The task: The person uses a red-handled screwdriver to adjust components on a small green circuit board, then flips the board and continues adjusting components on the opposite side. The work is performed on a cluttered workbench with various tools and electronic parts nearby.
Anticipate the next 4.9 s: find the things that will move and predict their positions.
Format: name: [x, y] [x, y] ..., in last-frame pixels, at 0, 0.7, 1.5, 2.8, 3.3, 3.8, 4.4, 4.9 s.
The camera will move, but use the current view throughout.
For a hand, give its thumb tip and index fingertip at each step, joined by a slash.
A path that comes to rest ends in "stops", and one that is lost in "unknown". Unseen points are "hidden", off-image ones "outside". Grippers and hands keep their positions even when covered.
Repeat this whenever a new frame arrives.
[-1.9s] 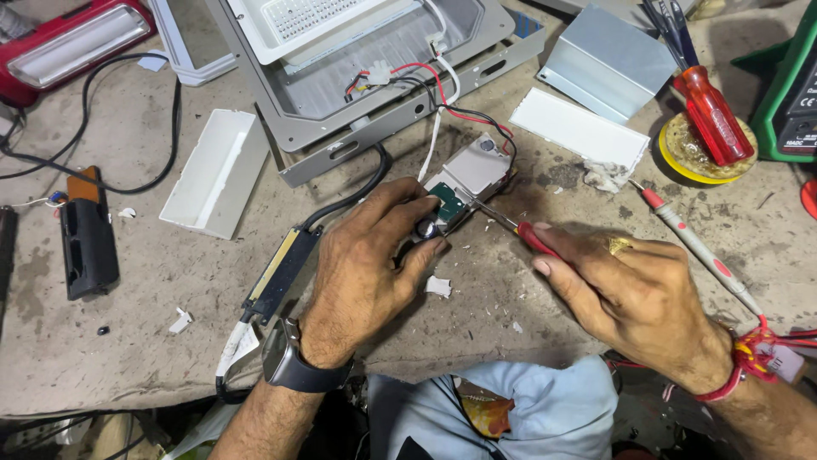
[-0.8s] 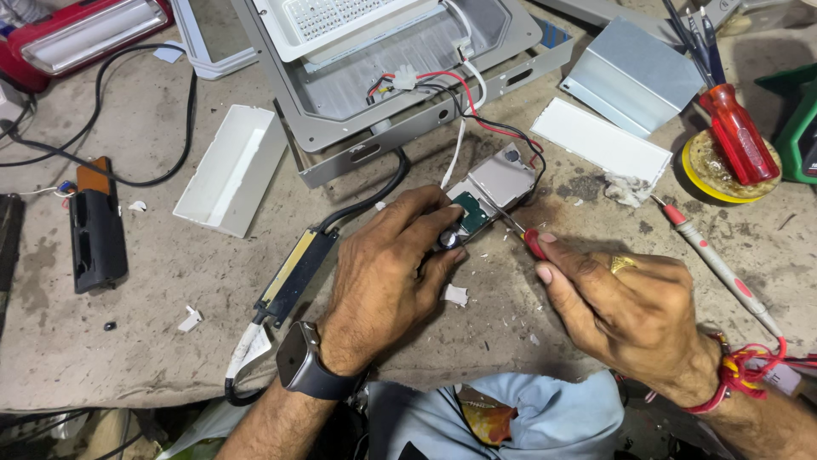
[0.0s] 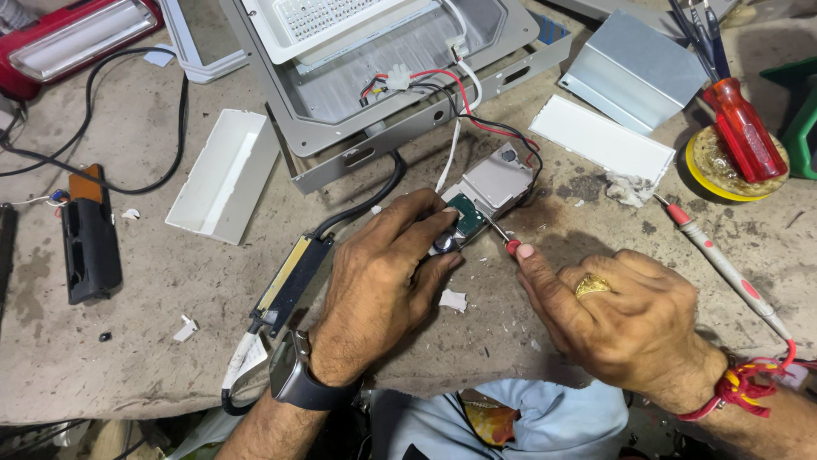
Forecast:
small red-handled screwdriver: [513, 247] [515, 238] [514, 233] [519, 233] [533, 235] [523, 240] [532, 257] [542, 250]
right hand: [534, 280]/[521, 247] [539, 274]/[530, 243] [531, 285]/[522, 231] [532, 266]/[525, 233] [547, 261]/[549, 235] [536, 278]/[537, 240] [549, 285]/[538, 254] [559, 281]/[553, 247]

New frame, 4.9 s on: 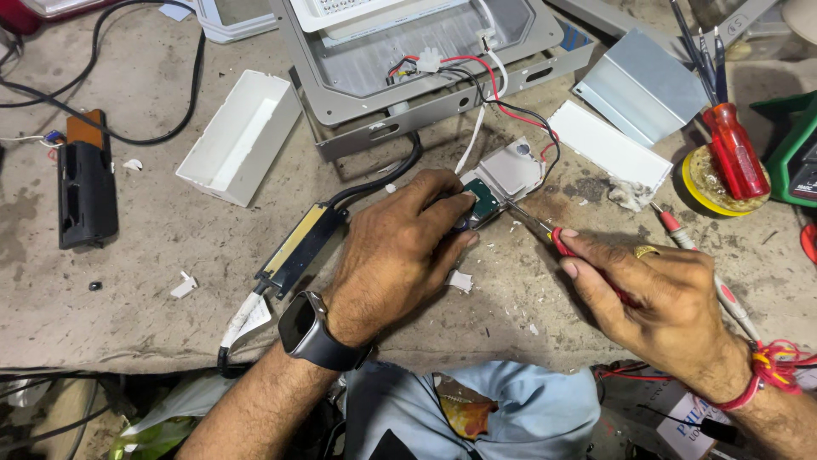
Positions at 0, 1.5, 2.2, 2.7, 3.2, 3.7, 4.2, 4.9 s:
small red-handled screwdriver: [558, 239] [575, 245] [555, 238] [549, 232] [548, 241] [555, 252] [551, 251] [517, 241]
left hand: [471, 241]/[469, 202] [477, 241]/[471, 178] [474, 240]/[469, 184] [479, 238]/[474, 185] [470, 230]/[470, 181] [470, 236]/[472, 184] [474, 232]/[472, 183] [471, 227]/[475, 177]
right hand: [571, 269]/[570, 236] [580, 285]/[592, 251] [561, 276]/[562, 237] [563, 266]/[552, 226] [564, 288]/[563, 245] [564, 289]/[572, 254] [557, 293]/[567, 252] [544, 297]/[526, 241]

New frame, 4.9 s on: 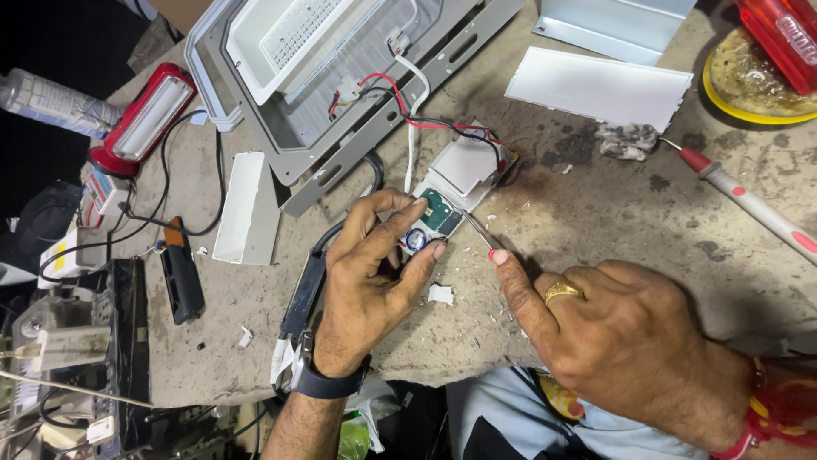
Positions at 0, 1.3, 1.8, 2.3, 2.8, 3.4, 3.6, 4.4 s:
small red-handled screwdriver: [494, 253] [535, 264] [534, 250] [541, 256] [531, 243] [528, 237] [534, 228] [538, 229]
right hand: [545, 307]/[501, 252] [564, 305]/[540, 259] [574, 296]/[544, 250] [572, 298]/[543, 256] [565, 291]/[537, 240] [566, 287]/[540, 235] [561, 261]/[556, 218] [548, 242]/[595, 271]

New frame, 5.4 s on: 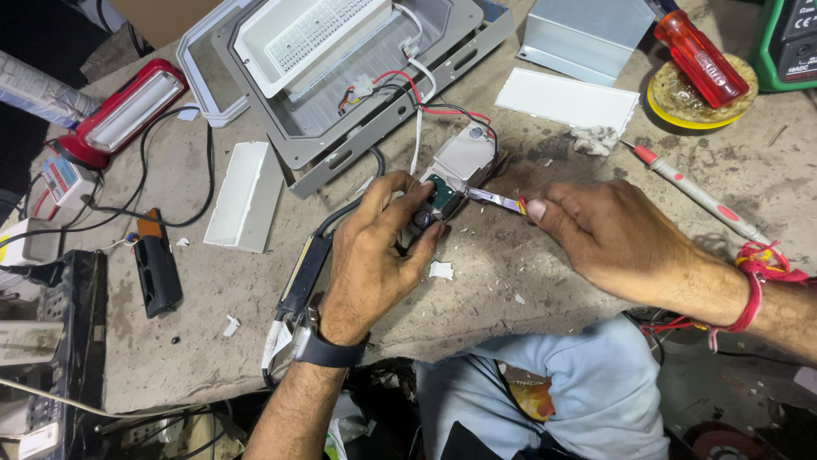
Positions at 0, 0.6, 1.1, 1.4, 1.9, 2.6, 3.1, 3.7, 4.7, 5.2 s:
small red-handled screwdriver: [525, 207] [541, 166] [592, 183] [537, 228] [513, 230] [479, 219] [468, 210] [486, 204] [495, 218] [488, 214]
left hand: [440, 235]/[427, 187] [440, 232]/[429, 186] [441, 217]/[416, 177] [451, 221]/[419, 179] [450, 222]/[424, 174] [445, 208]/[423, 161] [442, 210]/[418, 164] [451, 208]/[422, 165] [443, 207]/[419, 165] [443, 207]/[415, 166]
right hand: [531, 213]/[563, 237] [550, 151]/[537, 196] [610, 210]/[605, 195] [550, 255]/[549, 217] [529, 257]/[519, 220] [500, 280]/[485, 224] [486, 285]/[477, 215] [518, 261]/[499, 198] [504, 248]/[501, 201] [495, 229]/[492, 222]

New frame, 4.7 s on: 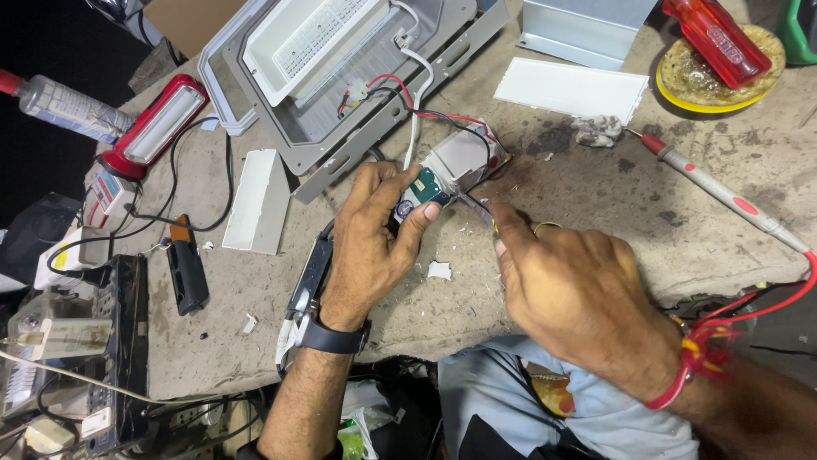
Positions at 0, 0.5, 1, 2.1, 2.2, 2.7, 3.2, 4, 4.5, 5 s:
small red-handled screwdriver: [490, 220] [488, 215] [490, 218] [482, 214] [483, 214] [483, 216] [476, 218] [492, 233] [476, 221] [510, 214]
left hand: [439, 210]/[417, 168] [439, 210]/[411, 170] [438, 214]/[412, 173] [438, 217]/[412, 173] [440, 216]/[414, 172] [441, 224]/[418, 178] stops
right hand: [500, 251]/[497, 203] [493, 230]/[493, 223] [506, 236]/[500, 213] [521, 272]/[500, 225] [520, 267]/[493, 223] [529, 278]/[497, 226] [514, 265]/[492, 223] [520, 261]/[506, 226] [502, 261]/[490, 225] [520, 235]/[506, 199]

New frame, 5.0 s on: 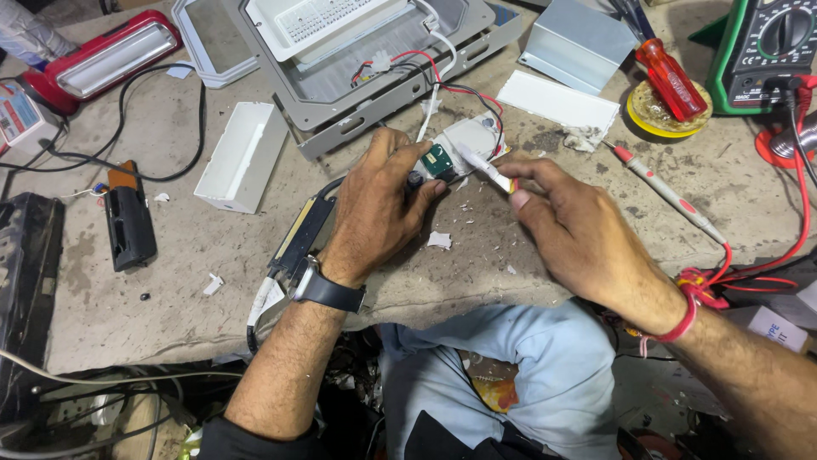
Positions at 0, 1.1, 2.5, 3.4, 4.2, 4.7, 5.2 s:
small red-handled screwdriver: [509, 185] [497, 196] [476, 184] [527, 202] [481, 179] [472, 174] [484, 188]
right hand: [519, 203]/[505, 173] [509, 210]/[498, 187] [500, 225]/[488, 185] [530, 221]/[538, 188] [502, 228]/[489, 184] [495, 220]/[482, 176] [489, 203]/[480, 175]

